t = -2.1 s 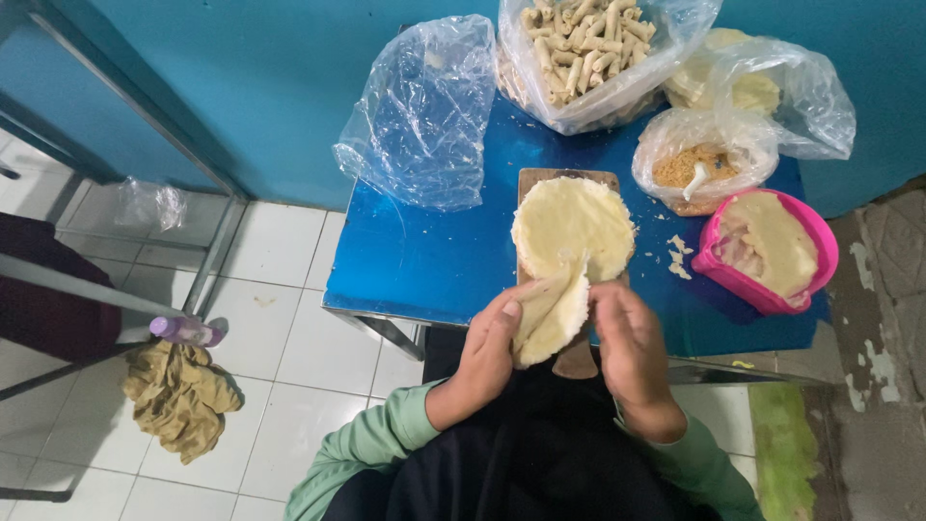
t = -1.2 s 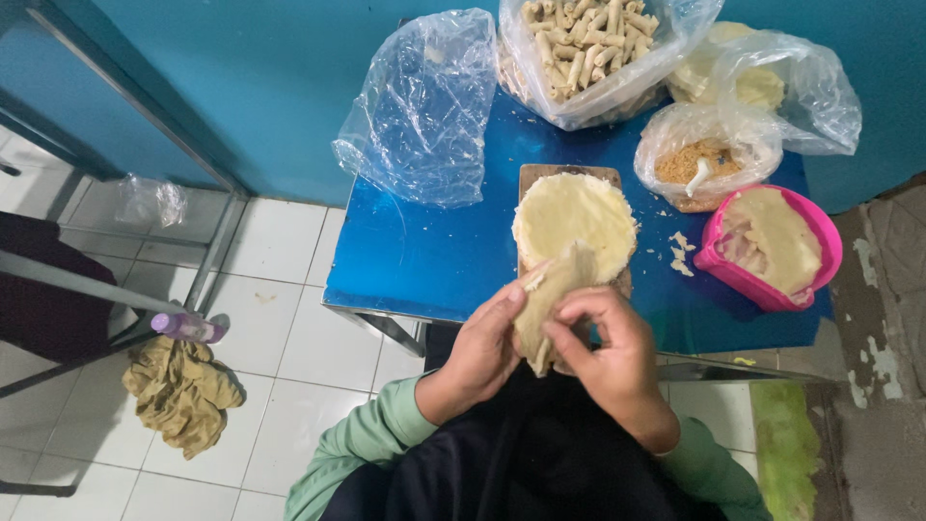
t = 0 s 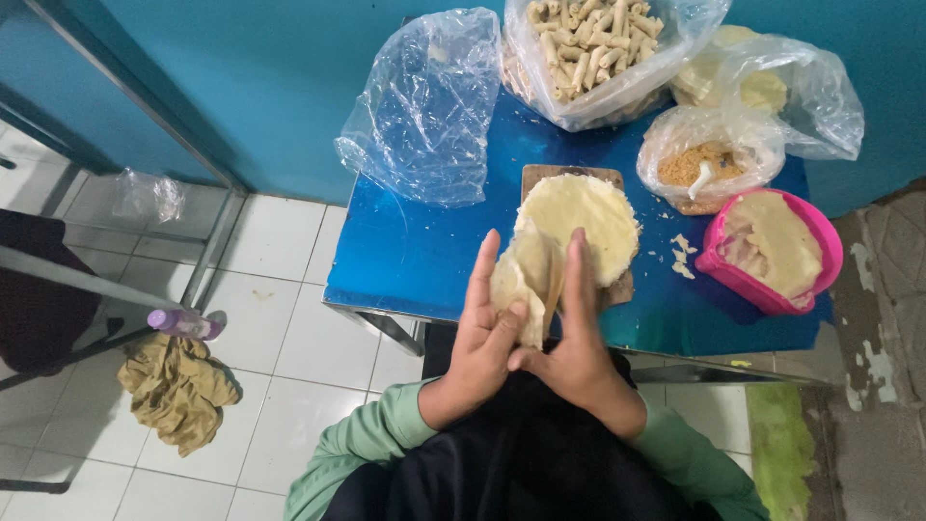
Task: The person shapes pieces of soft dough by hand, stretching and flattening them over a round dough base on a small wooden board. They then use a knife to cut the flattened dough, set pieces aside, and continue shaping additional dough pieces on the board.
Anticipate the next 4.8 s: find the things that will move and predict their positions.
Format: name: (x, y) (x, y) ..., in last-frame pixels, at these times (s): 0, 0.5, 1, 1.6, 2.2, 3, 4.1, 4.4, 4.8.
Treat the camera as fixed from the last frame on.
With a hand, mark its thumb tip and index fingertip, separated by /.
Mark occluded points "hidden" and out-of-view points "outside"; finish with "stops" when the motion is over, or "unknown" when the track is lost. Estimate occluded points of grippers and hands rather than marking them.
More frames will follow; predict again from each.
thin pale dough sheet: (525, 285) (534, 308) (534, 315) (529, 318) (532, 324) (483, 329) (430, 304) (457, 302) (474, 288)
thin pale dough sheet: hidden hidden hidden hidden hidden (576, 308) (570, 233) (568, 231) (562, 231)
left hand: (520, 305)/(490, 235) (498, 310)/(477, 226) (515, 294)/(476, 227) (509, 318)/(495, 238) (512, 312)/(504, 258) (433, 289)/(482, 268) (396, 287)/(423, 254) (436, 293)/(445, 259) (456, 293)/(464, 260)
right hand: (515, 349)/(572, 254) (600, 280)/(560, 261) (593, 291)/(556, 271) (557, 310)/(563, 262) (554, 299)/(556, 290) (641, 261)/(612, 261) (592, 220)/(590, 165) (594, 210)/(590, 159) (571, 257)/(570, 204)

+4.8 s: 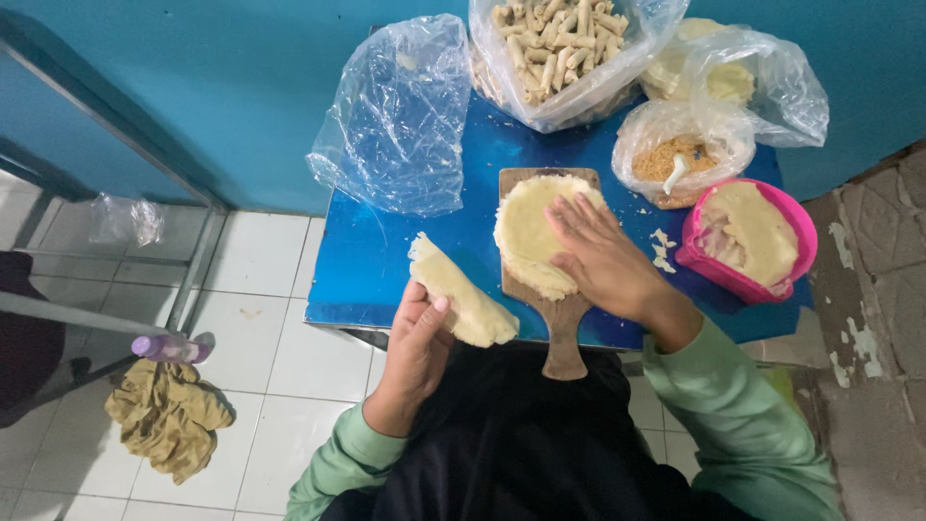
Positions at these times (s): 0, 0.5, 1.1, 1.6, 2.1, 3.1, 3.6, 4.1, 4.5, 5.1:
thin pale dough sheet: (460, 294) (468, 283) (470, 280) (485, 275) (487, 289) (429, 312) (433, 311) (437, 312) (442, 311) (517, 290)
thin pale dough sheet: hidden hidden hidden hidden (528, 272) (567, 216) (554, 231) stops
left hand: (442, 301)/(448, 266) (449, 306)/(452, 260) (450, 308)/(453, 263) (485, 307)/(473, 258) (477, 301)/(474, 268) (397, 306)/(409, 283) (404, 307)/(400, 297) (408, 307)/(404, 296) (421, 305)/(427, 282) (497, 307)/(497, 267)
right hand: (554, 256)/(550, 204) (564, 281)/(549, 224) (517, 278)/(523, 199) (498, 327)/(495, 246) (550, 262)/(513, 253) (602, 183)/(579, 182) (574, 212)/(583, 162) (562, 268)/(553, 259) (544, 285)/(538, 274) (536, 310)/(528, 305)

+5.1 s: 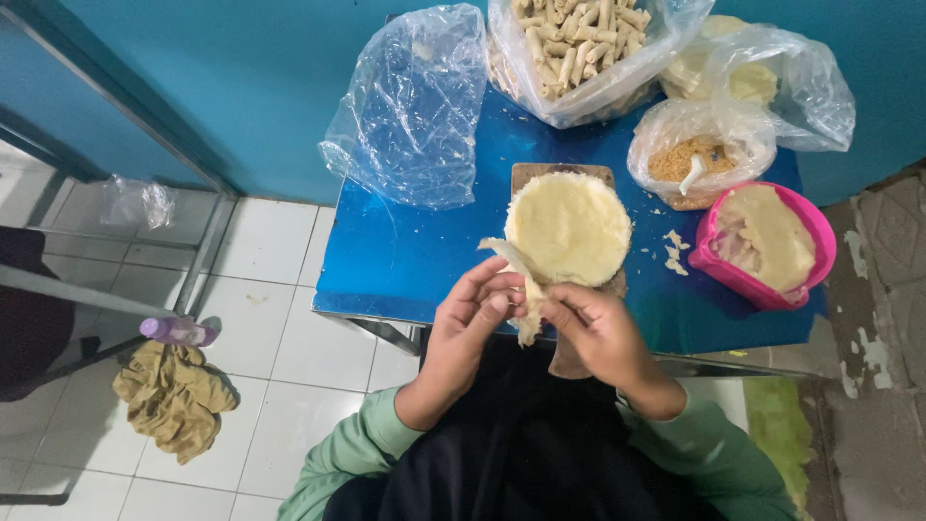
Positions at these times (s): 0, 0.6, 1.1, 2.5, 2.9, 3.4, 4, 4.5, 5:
thin pale dough sheet: (524, 287) (519, 260) (519, 277) (530, 306) (530, 307) (522, 303) (447, 230) (429, 245) (429, 245)
thin pale dough sheet: hidden hidden hidden hidden hidden hidden (645, 317) (593, 234) (566, 227)
left hand: (503, 303)/(505, 263) (524, 312)/(523, 305) (507, 294)/(507, 288) (499, 292)/(518, 285) (502, 286)/(507, 286) (451, 276)/(461, 270) (462, 247)/(450, 217) (552, 224)/(537, 247) (529, 209)/(524, 187)
right hand: (543, 307)/(535, 302) (537, 309)/(529, 280) (542, 297)/(533, 277) (561, 297)/(560, 285) (558, 315)/(561, 276) (590, 284)/(589, 275) (674, 280)/(661, 267) (620, 198)/(618, 193) (581, 193)/(583, 169)

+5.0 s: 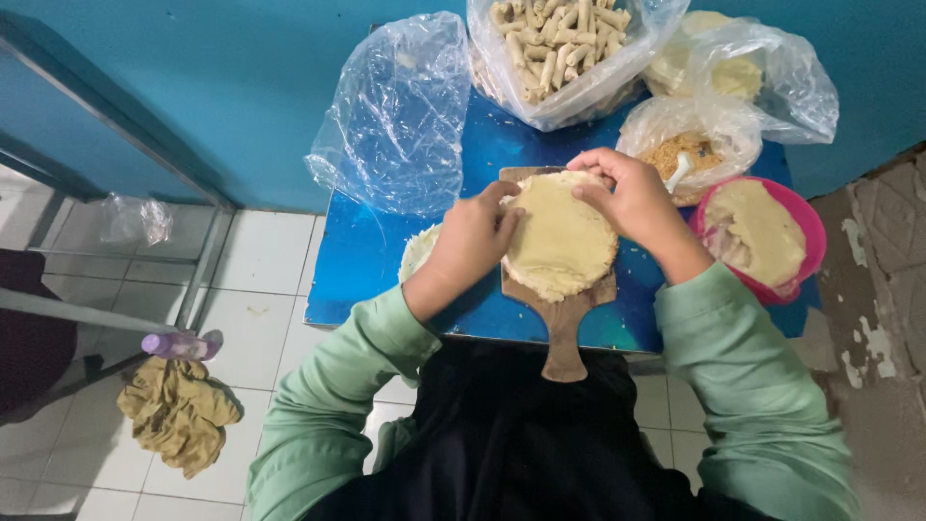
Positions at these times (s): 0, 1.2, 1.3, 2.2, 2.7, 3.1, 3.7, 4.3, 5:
thin pale dough sheet: (420, 253) (420, 253) (420, 253) (474, 282) (535, 298) (530, 294) (559, 231) (554, 230) (544, 227)
left hand: (521, 212)/(515, 190) (528, 291)/(514, 192) (498, 274)/(482, 209) (520, 340)/(519, 323) (525, 302)/(528, 271) (497, 268)/(501, 295) (528, 205)/(531, 213) (520, 226)/(511, 195) (514, 190)/(511, 186)
right hand: (573, 194)/(574, 170) (545, 296)/(557, 195) (547, 291)/(559, 193) (532, 276)/(505, 267) (560, 300)/(536, 261) (572, 276)/(564, 251) (586, 180)/(590, 179) (573, 185)/(576, 174) (522, 252)/(556, 158)

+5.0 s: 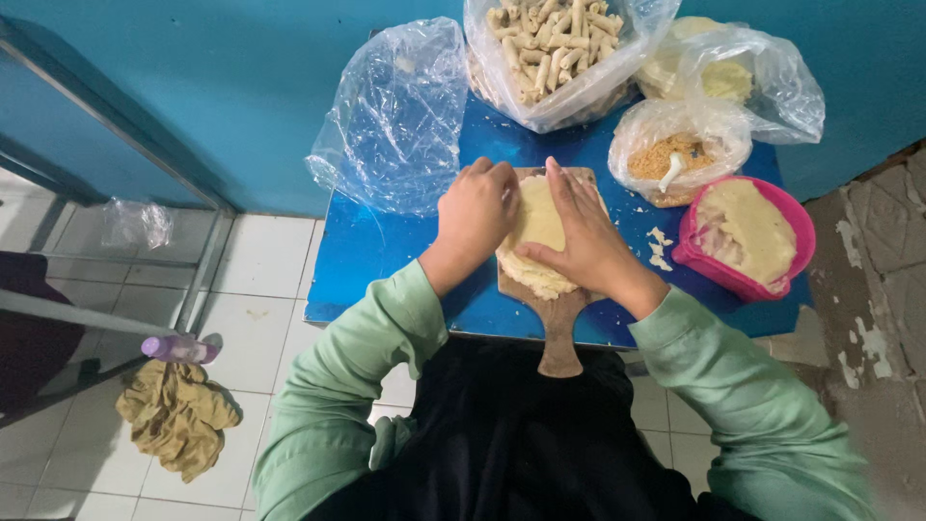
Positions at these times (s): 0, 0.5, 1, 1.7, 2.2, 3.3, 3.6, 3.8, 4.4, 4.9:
round stack of dough sheets: (548, 237) (548, 237) (548, 237) (548, 237) (548, 237) (548, 237) (548, 237) (548, 237) (559, 254) (545, 258)
black-handled knife: hidden hidden hidden hidden hidden hidden hidden hidden (922, 264) (901, 269)
left hand: (512, 192)/(509, 188) (543, 231)/(540, 190) (524, 227)/(509, 182) (587, 288)/(596, 213) (581, 337)/(592, 253) (589, 318)/(598, 237) (601, 319)/(605, 224) (603, 309)/(596, 209) (548, 220)/(527, 213) (541, 247)/(534, 223)
right hand: (520, 253)/(552, 160) (527, 278)/(568, 162) (523, 286)/(559, 170) (673, 188)/(729, 119) (884, 268)/(894, 259) (745, 240)/(747, 238) (738, 223)/(749, 205) (737, 219)/(739, 194) (900, 281)/(910, 290) outside/(914, 366)

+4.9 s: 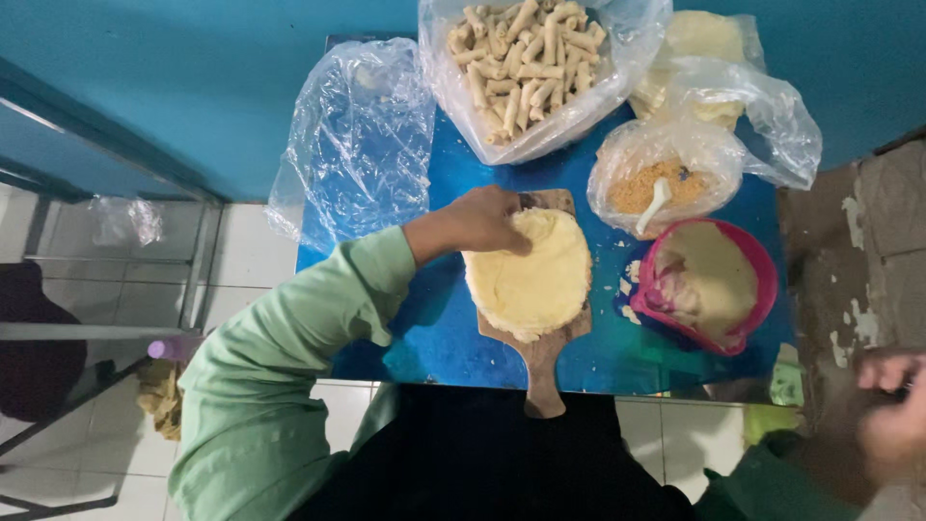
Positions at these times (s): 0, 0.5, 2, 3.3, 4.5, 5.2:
round stack of dough sheets: (530, 272) (567, 262) (540, 274) (534, 282) (532, 277) (522, 309)
black-handled knife: (899, 268) (862, 293) (584, 275) (616, 293) (615, 297) (570, 380)
left hand: (527, 253)/(521, 223) (544, 244)/(557, 212) (525, 312)/(521, 248) (485, 257)/(491, 225) (489, 257)/(491, 222) (460, 365)/(464, 332)
right hand: (909, 373)/(897, 368) (796, 338)/(797, 341) (595, 318)/(602, 282) (608, 343)/(625, 306) (608, 345)/(626, 308) (570, 402)/(576, 381)

